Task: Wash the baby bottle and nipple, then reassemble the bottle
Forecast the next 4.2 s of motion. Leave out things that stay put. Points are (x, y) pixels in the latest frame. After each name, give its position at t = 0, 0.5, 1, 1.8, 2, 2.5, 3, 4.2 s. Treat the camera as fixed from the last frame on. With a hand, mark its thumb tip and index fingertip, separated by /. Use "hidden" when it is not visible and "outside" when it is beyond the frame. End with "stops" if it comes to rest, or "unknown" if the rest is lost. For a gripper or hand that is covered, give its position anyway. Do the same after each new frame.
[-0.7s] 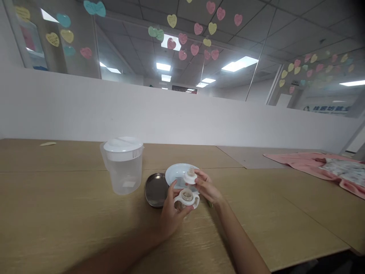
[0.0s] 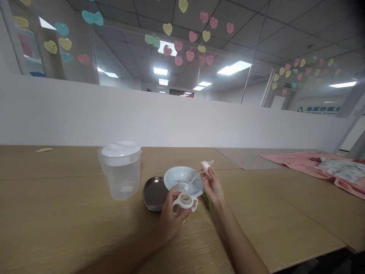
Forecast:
white bottle collar with nipple: (206, 167) (205, 170) (190, 179) (197, 180) (197, 182) (197, 188) (199, 180) (187, 189)
weighted bottle straw: (193, 179) (191, 176) (180, 182) hidden hidden hidden (181, 182) (179, 185)
translucent pitcher with white lid: (123, 170) (123, 170) (123, 170) (123, 170) (123, 170) (123, 170) (123, 170) (133, 167)
left hand: (189, 209)/(179, 187) (189, 209)/(180, 188) (189, 210)/(183, 193) (197, 182)/(203, 175) (193, 186)/(205, 183) (188, 188)/(202, 190) (173, 183)/(180, 181) (138, 153)/(125, 140)
right hand: (208, 169)/(208, 167) (207, 170)/(211, 169) (188, 182)/(192, 176) (194, 182)/(194, 170) (192, 184)/(195, 171) (196, 185)/(199, 180) (195, 179)/(198, 176) (192, 184)/(191, 184)

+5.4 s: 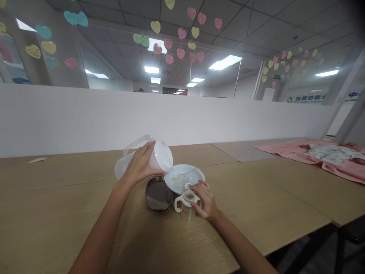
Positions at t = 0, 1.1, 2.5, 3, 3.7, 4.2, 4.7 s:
weighted bottle straw: (180, 182) (180, 182) (180, 182) (180, 182) (182, 184) (178, 178) (175, 173)
translucent pitcher with white lid: (144, 162) (148, 172) hidden (128, 171) stops
yellow sponge brush with green handle: hidden hidden hidden hidden (206, 171) (196, 168) (190, 173)
left hand: (165, 173)/(158, 143) (173, 185)/(164, 147) unknown
right hand: (192, 203)/(189, 189) (190, 202)/(187, 191) (197, 190)/(193, 185) (207, 190)/(208, 190) (211, 183)/(207, 184) (205, 182)/(202, 181) (203, 186)/(200, 190)

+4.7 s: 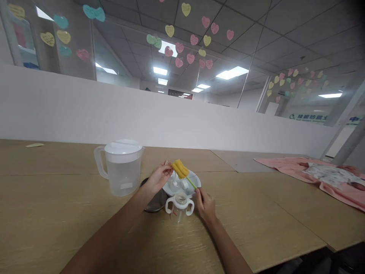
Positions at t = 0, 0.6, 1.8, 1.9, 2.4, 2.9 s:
weighted bottle straw: (171, 174) (168, 165) (151, 194) (150, 196) (148, 200) (148, 200)
clear bottle cap: (177, 182) (177, 182) (177, 182) (177, 182) (179, 183) (175, 165)
yellow sponge brush with green handle: (186, 177) (179, 182) (190, 171) (190, 172) (193, 170) (194, 174)
left hand: (172, 168)/(168, 165) (171, 159)/(165, 155) unknown
right hand: (198, 191)/(194, 195) (194, 193)/(194, 198) (199, 189)/(197, 187) (199, 189)/(198, 186) (202, 187)/(202, 182) (206, 187)/(203, 193)

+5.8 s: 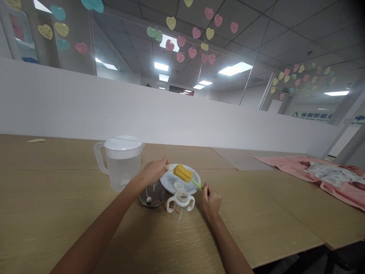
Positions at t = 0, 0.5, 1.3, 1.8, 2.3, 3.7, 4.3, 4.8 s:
white bottle collar with nipple: (179, 186) (179, 186) (177, 186) (178, 186) (175, 165) (155, 186) (158, 190) (158, 190)
clear bottle cap: (170, 168) (155, 185) (153, 179) (153, 179) (153, 179) hidden hidden hidden
yellow sponge brush with green handle: (190, 178) (194, 173) (194, 175) (193, 173) (185, 186) (191, 182) stops
left hand: (165, 169)/(167, 167) (159, 186)/(155, 186) (180, 189)/(181, 181) (179, 187)/(180, 187) (175, 165)/(174, 161) (155, 184)/(153, 188) (158, 189)/(155, 191) (159, 187)/(155, 191)
right hand: (206, 185)/(202, 193) (206, 182)/(206, 188) (205, 182)/(207, 184) (205, 182)/(206, 185) (202, 185)/(203, 192) (208, 184)/(207, 193) stops

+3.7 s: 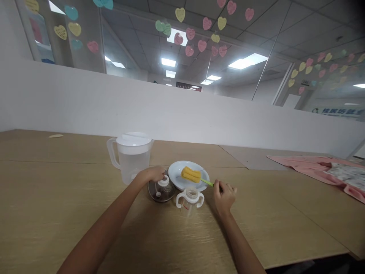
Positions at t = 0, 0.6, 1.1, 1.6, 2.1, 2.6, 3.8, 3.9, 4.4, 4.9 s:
clear baby bottle with white handles: (189, 202) (189, 202) (189, 202) (189, 202) (189, 202) (189, 202) (188, 179) (186, 176) (176, 168) (177, 164)
white bottle collar with nipple: (164, 181) (167, 185) (167, 185) (167, 186) (167, 187) (167, 188) stops
yellow sponge brush with green handle: (199, 179) (198, 179) (198, 179) (199, 180) (199, 179) (199, 180) (212, 172) (211, 172) (198, 180) (200, 178)
left hand: (163, 179)/(162, 182) (167, 184)/(164, 186) (168, 182)/(164, 186) (166, 182)/(163, 187) (168, 182)/(167, 185) (167, 185)/(168, 184) (197, 188)/(195, 168) (195, 186)/(192, 165) (180, 177)/(184, 165) (183, 172)/(189, 168)
right hand: (217, 181)/(215, 190) (217, 182)/(215, 190) (217, 182)/(215, 190) (217, 181)/(216, 190) (218, 181)/(216, 189) (217, 181)/(215, 190) (225, 181)/(219, 188) (223, 181)/(218, 189) (213, 187)/(214, 196) (219, 183)/(218, 192)

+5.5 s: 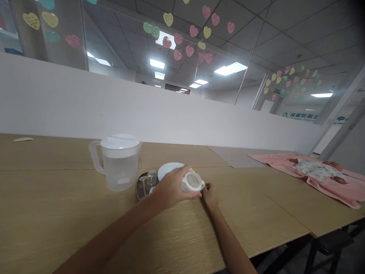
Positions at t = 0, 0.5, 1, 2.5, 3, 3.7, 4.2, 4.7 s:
clear baby bottle with white handles: (190, 183) (190, 204) (183, 207) stops
weighted bottle straw: (144, 186) (144, 186) (146, 190) (169, 164) (171, 165) (169, 157) (179, 158) (168, 159)
yellow sponge brush with green handle: (197, 174) (198, 182) (199, 193) stops
thin wire straw brush: (191, 173) (191, 173) (177, 176) (185, 142) (177, 153) (177, 149) (185, 152) (243, 147)
left hand: (200, 196)/(195, 168) (197, 212)/(197, 191) (148, 187)/(147, 189) (174, 161)/(177, 166) (178, 163)/(181, 168) (172, 155)/(175, 160) (180, 159)/(184, 165) (174, 160)/(176, 163)
right hand: (205, 185)/(203, 187) (198, 186)/(197, 190) (184, 167)/(183, 169) (179, 149)/(179, 149) (185, 143)/(182, 149) (180, 143)/(174, 151) (200, 142)/(194, 155) (285, 139)/(269, 149)

